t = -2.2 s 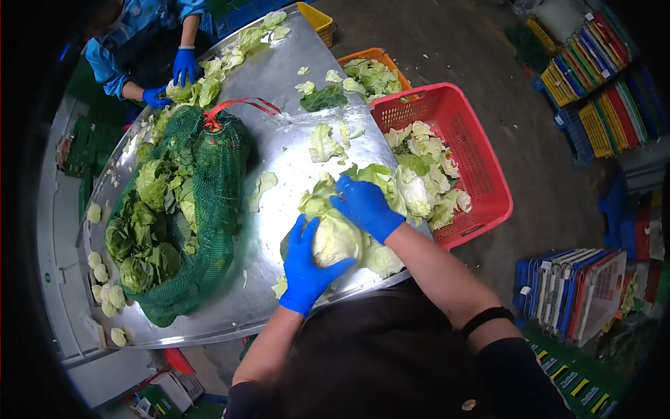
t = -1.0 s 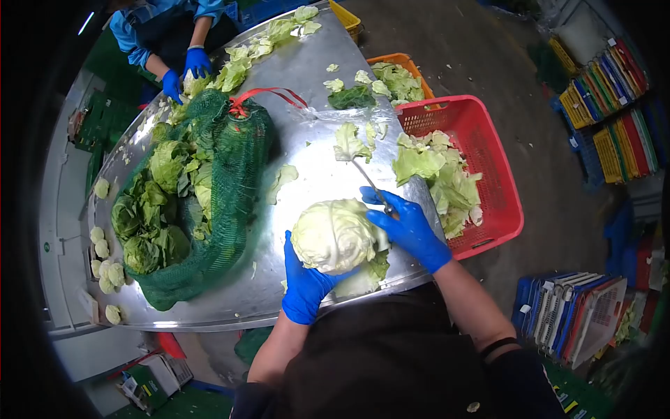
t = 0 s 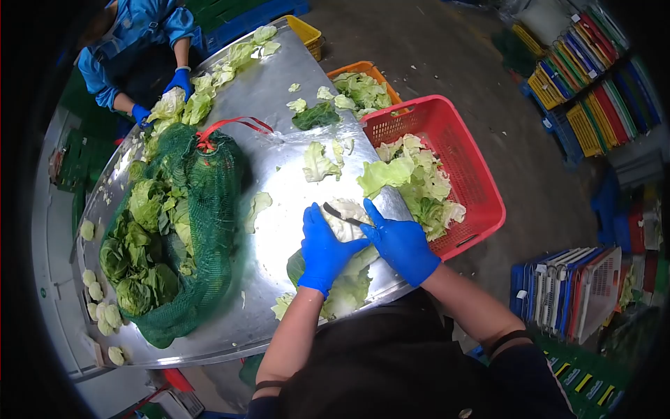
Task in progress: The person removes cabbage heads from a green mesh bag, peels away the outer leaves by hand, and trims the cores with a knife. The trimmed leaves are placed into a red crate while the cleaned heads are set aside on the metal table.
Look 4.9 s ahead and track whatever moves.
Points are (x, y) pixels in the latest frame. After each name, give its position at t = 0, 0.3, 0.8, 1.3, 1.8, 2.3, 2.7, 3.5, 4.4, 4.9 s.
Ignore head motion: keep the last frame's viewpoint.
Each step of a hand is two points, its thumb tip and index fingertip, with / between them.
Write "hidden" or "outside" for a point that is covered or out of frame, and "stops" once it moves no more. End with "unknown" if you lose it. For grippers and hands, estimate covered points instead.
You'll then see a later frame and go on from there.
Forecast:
pale cabbage head: (343, 221) (340, 221) (339, 222) (342, 219) (340, 220) (346, 229) (344, 251) (281, 248) (284, 249) (271, 251)
curved knife: (347, 218) (346, 220) (345, 221) (348, 223) (342, 210) (352, 217) (339, 218) (303, 223) (346, 194) (355, 174)
left hand: (365, 241)/(314, 206) (362, 238)/(310, 209) (361, 243)/(316, 209) (362, 236)/(315, 205) (363, 239)/(313, 207) (368, 248)/(315, 215) (360, 275)/(311, 234) (238, 266)/(260, 231) (249, 269)/(271, 243) (237, 275)/(263, 242)
right hand: (366, 233)/(369, 201) (365, 233)/(365, 205) (370, 235)/(363, 205) (369, 236)/(370, 202) (362, 220)/(362, 196) (369, 232)/(379, 224) (368, 206)/(377, 209) (326, 252)/(305, 205) (370, 230)/(363, 208) (366, 224)/(352, 201)

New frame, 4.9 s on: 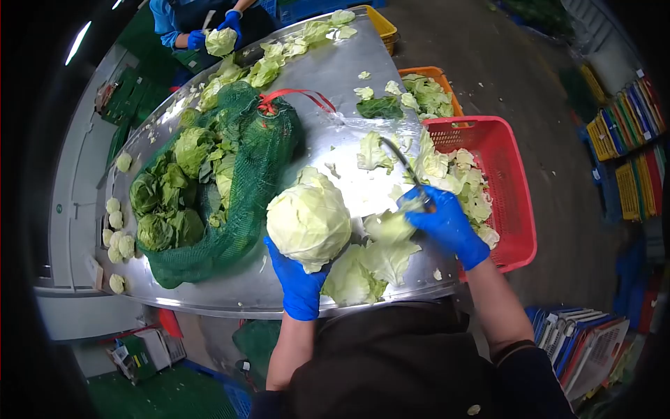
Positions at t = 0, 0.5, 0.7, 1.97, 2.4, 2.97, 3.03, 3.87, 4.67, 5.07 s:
pale cabbage head: (309, 223) (306, 236) (291, 236) (269, 305) (183, 310) (180, 295) (189, 291) (140, 287) (129, 179) (129, 179)
curved knife: (409, 171) (379, 194) (393, 193) (240, 255) (274, 207) (161, 245) (147, 263) (311, 215) (255, 194) (232, 185)
left hand: (268, 237)/(303, 213) (343, 255)/(310, 223) (295, 245)/(320, 225) (224, 310)/(235, 292) (177, 292)/(168, 287) (161, 271)/(149, 264) (157, 269)/(152, 263) (131, 294)/(128, 282) (174, 211)/(186, 201) (270, 259)/(272, 236)
right hand: (407, 221)/(400, 196) (377, 245)/(377, 237) (386, 232)/(386, 203) (237, 282)/(245, 283) (267, 237)/(271, 234) (165, 282)/(159, 236) (149, 290)/(140, 240) (295, 241)/(299, 240) (374, 174)/(389, 163) (223, 199)/(232, 190)

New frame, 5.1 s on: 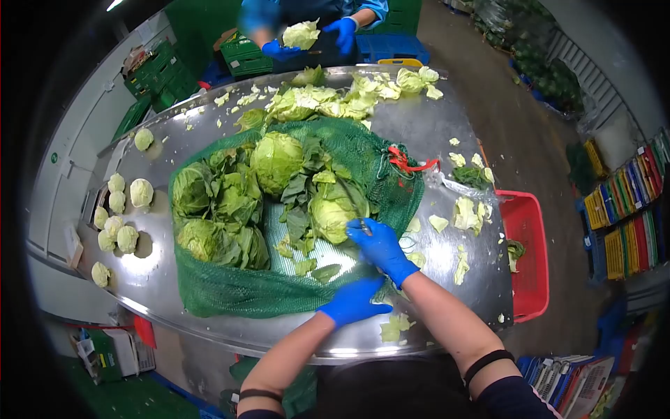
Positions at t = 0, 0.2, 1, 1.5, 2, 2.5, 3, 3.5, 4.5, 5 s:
leafy green cabbage head: (338, 215) (339, 210) (407, 214) (460, 284) (479, 280) (476, 276) (469, 280) (473, 292) (464, 301) (474, 277)
curved knife: (361, 220) (380, 203) (458, 231) (502, 248) (487, 305) hidden hidden hidden hidden (488, 277)
left hand: (387, 304)/(382, 280) (320, 220)/(313, 213) (386, 246)/(344, 210) (464, 310)/(434, 290) (487, 304)/(472, 283) (486, 305)/(472, 285) (473, 295)/(457, 279) (465, 301)/(451, 270) (456, 326)/(445, 280) (479, 295)/(448, 261)
right hand: (350, 233)/(352, 225) (368, 223)/(376, 213) (416, 253)/(411, 239) (494, 269)/(494, 261) (489, 314)/(490, 312) (475, 313)/(477, 309) (482, 307)/(489, 284) (511, 278)/(518, 264) (495, 265)/(498, 256) (486, 278)/(488, 274)

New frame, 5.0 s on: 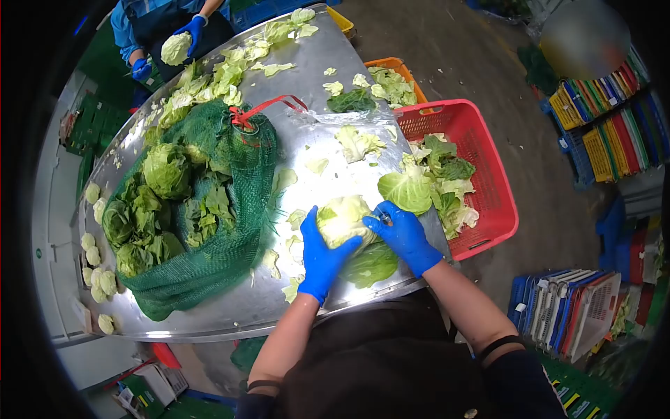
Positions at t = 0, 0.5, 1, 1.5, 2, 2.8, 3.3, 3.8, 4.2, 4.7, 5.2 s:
leafy green cabbage head: (344, 223) (366, 222) (358, 233) (360, 205) (359, 230) (367, 208) (362, 228) (361, 206) (361, 200) (365, 215) (347, 236)
curved knife: (375, 217) (364, 212) (351, 207) (360, 207) (365, 204) (373, 201) (373, 201) (372, 202) (365, 191) hidden hidden
left hand: (361, 243)/(313, 210) (371, 251)/(331, 209) (360, 259)/(333, 207) (378, 226)/(332, 189) (366, 257)/(330, 208) (387, 229)/(346, 189) (364, 252)/(340, 204) (381, 234)/(333, 194) (381, 223)/(334, 188) (377, 248)/(335, 205) (336, 227)/(323, 215)
right hand: (367, 220)/(379, 212) (369, 186)/(379, 187) (362, 223)/(365, 187) (372, 218)/(385, 185) (390, 184)/(401, 176) (386, 213)/(398, 192) (417, 199)/(432, 184) (376, 222)/(389, 209) (378, 206)/(385, 183) (383, 185)/(389, 171) (381, 192)/(403, 166)

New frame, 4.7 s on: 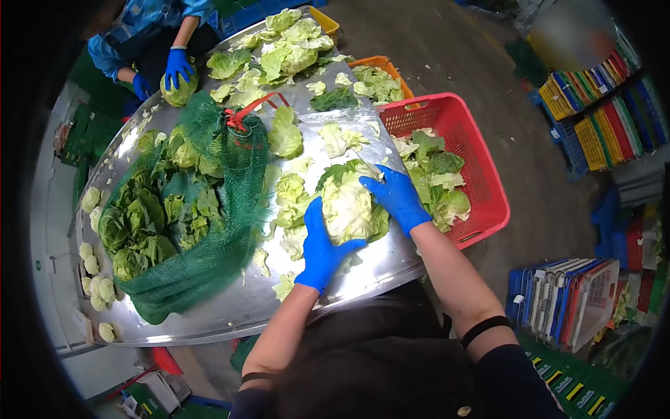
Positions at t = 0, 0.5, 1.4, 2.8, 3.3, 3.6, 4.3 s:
leafy green cabbage head: (348, 209) (332, 231) (341, 223) (351, 226) (345, 225) (344, 218) (339, 253)
left hand: (361, 241)/(318, 201) (320, 222)/(308, 212) (320, 237)/(315, 230) (359, 251)/(325, 212) (352, 254)/(315, 206) (359, 236)/(312, 196) (339, 274)/(291, 216)
right hand: (364, 179)/(371, 166) (363, 186)/(384, 160) (349, 241)/(359, 200) (398, 189)/(422, 177) (390, 217)/(399, 200) (373, 236)/(371, 214) (361, 217)/(369, 176)

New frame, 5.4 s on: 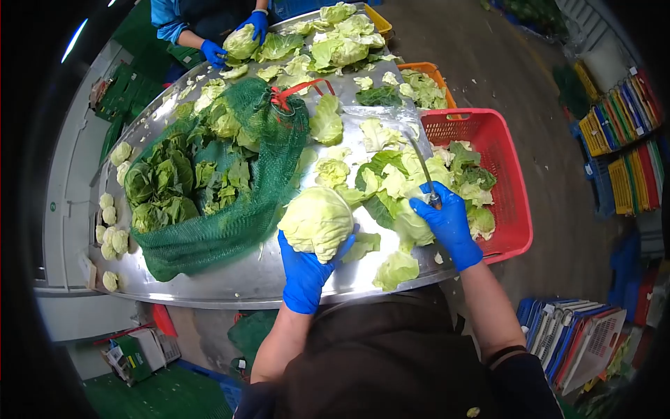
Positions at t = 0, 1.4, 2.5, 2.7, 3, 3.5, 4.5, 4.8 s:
leafy green cabbage head: (316, 221) (358, 216) (343, 227) (338, 226) (340, 233) (321, 240) (231, 260) (217, 268)
curved knife: (424, 170) hidden hidden (349, 192) (372, 181) (345, 181) (241, 275) (236, 211)
left hand: (311, 230)/(325, 204) (372, 242)/(335, 208) (343, 237)/(316, 210) (350, 241)/(310, 210) (334, 238)/(314, 219) (287, 247)/(309, 225) (237, 268)/(234, 246) (236, 275)/(212, 250)
right hand: (408, 209)/(417, 183) (372, 189)/(383, 193) (370, 211)/(383, 182) (356, 225)/(368, 194) (368, 220)/(373, 206) (340, 227)/(344, 206) (258, 277)/(240, 242) (228, 250)/(228, 243)

